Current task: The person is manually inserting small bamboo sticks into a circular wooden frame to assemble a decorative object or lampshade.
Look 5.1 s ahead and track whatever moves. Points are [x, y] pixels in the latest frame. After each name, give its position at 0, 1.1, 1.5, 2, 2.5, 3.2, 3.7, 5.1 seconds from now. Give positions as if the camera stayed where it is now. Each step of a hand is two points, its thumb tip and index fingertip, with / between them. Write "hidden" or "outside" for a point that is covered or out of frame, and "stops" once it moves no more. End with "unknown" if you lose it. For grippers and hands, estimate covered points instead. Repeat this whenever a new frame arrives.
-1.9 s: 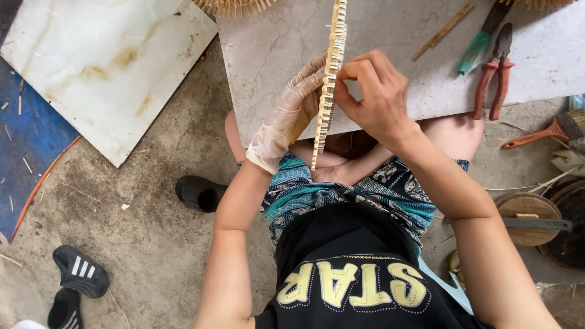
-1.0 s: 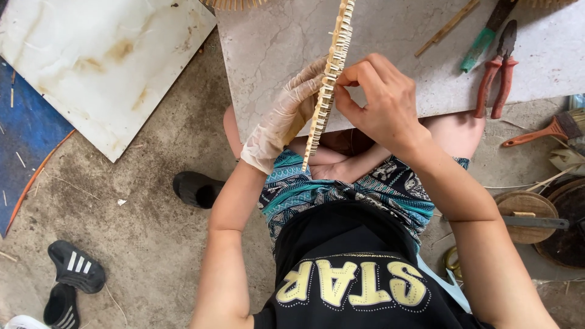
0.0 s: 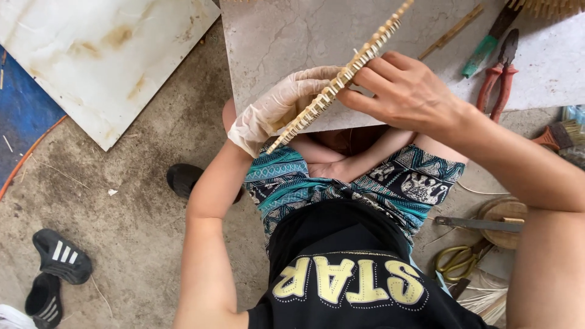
circular bamboo spoke ring: [340, 80] [342, 80] [345, 75] [338, 75] [343, 70] [350, 74] [344, 76] [316, 86]
left hand: [326, 82]/[343, 71] [335, 73]/[351, 59] [337, 73]/[354, 59] [328, 74]/[344, 63] [332, 71]/[351, 62] [342, 73]/[358, 62] [335, 74]/[352, 61] [348, 107]/[341, 78]
right hand: [361, 92]/[344, 89] [350, 82]/[358, 79] [353, 81]/[363, 78] [349, 85]/[349, 77] [355, 81]/[354, 72] [367, 83]/[376, 71] [361, 82]/[363, 73] [399, 75]/[398, 71]

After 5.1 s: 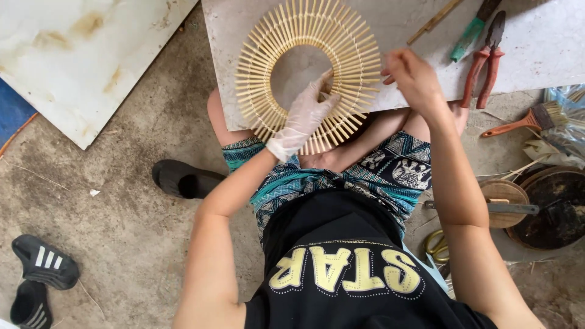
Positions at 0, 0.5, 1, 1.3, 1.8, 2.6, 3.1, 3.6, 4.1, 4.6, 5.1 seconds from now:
circular bamboo spoke ring: [306, 77] [329, 80] [329, 95] [330, 99] [331, 101] [326, 103] [335, 99] [333, 97] [323, 99] stops
left hand: [340, 98]/[330, 68] [327, 62]/[327, 15] [330, 62]/[333, 21] [331, 66]/[332, 27] [322, 70]/[316, 35] [323, 73]/[314, 40] [341, 72]/[345, 28] [347, 69]/[355, 23] outside outside outside
right hand: [390, 62]/[389, 59] [372, 21]/[376, 7] [340, 13]/[338, 7] [334, 20]/[335, 15] [324, 22]/[321, 19] [319, 30]/[316, 24] [359, 24]/[359, 14] [369, 18]/[372, 16] outside outside outside

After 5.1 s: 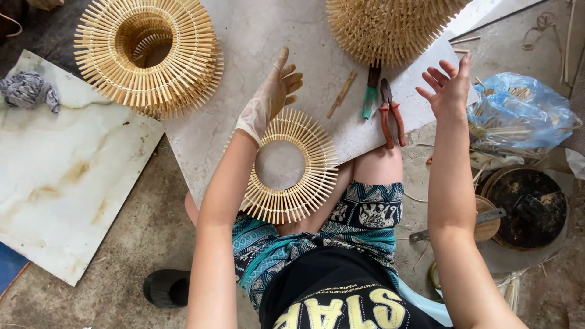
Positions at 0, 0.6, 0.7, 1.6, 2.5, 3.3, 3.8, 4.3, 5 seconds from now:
circular bamboo spoke ring: [281, 164] [281, 164] [281, 164] [281, 164] [281, 164] [301, 142] [300, 147] [300, 151] [304, 161]
left hand: [283, 52]/[295, 65] [254, 104]/[265, 104] [251, 112]/[263, 111] [266, 41]/[275, 44] outside [295, 116]/[289, 83] [296, 119]/[294, 87] [294, 122]/[286, 89] [290, 128]/[278, 98]
right hand: [469, 57]/[440, 63] [396, 77]/[374, 83] [383, 80]/[361, 87] [478, 5]/[451, 9] outside [314, 83]/[317, 74] [302, 83]/[303, 80] [294, 85]/[293, 82] [281, 89]/[287, 88]

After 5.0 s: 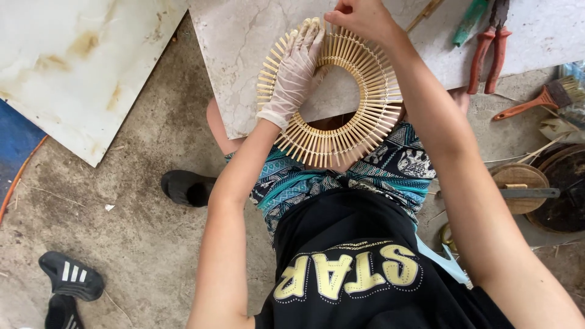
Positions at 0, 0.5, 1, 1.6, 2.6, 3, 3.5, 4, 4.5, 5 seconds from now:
right hand: [329, 12]/[337, 11] [328, 14]/[330, 18] [329, 21]/[325, 16] [333, 17]/[335, 17] [348, 20]/[345, 18] [325, 24]/[326, 20] [331, 14]/[332, 12] [341, 23]/[339, 20] [342, 21]/[340, 22] [336, 20]/[336, 17]

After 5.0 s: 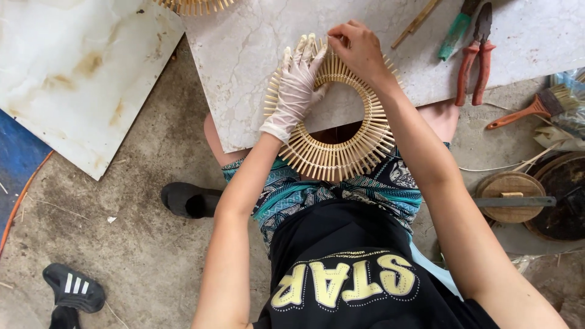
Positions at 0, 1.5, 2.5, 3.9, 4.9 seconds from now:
left hand: [327, 87]/[323, 44] [334, 89]/[318, 48] [329, 89]/[320, 50] [335, 91]/[330, 45] [319, 90]/[299, 58]
right hand: [332, 38]/[332, 35] [330, 42]/[329, 42] [342, 39]/[342, 35] [343, 44]/[341, 37] [352, 36]/[352, 23]

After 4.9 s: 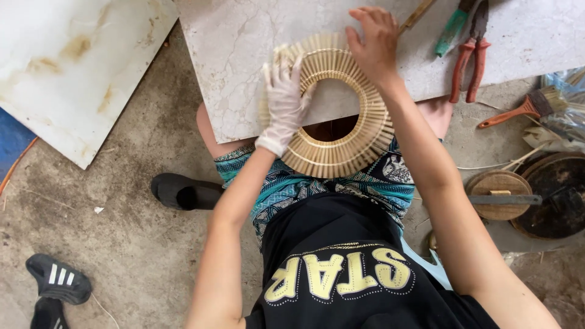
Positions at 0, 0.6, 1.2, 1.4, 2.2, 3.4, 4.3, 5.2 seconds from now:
left hand: [316, 85]/[297, 50] [323, 85]/[299, 41] [320, 85]/[301, 45] [320, 84]/[301, 43] [321, 82]/[307, 41] [326, 86]/[309, 43] [322, 85]/[311, 43] [324, 83]/[307, 41]
right hand: [350, 30]/[350, 17] [315, 37]/[311, 35] [317, 39]/[314, 37] [317, 39]/[312, 37] [324, 35]/[326, 35] [320, 42]/[315, 38] [319, 39]/[318, 36] [326, 38]/[321, 33]

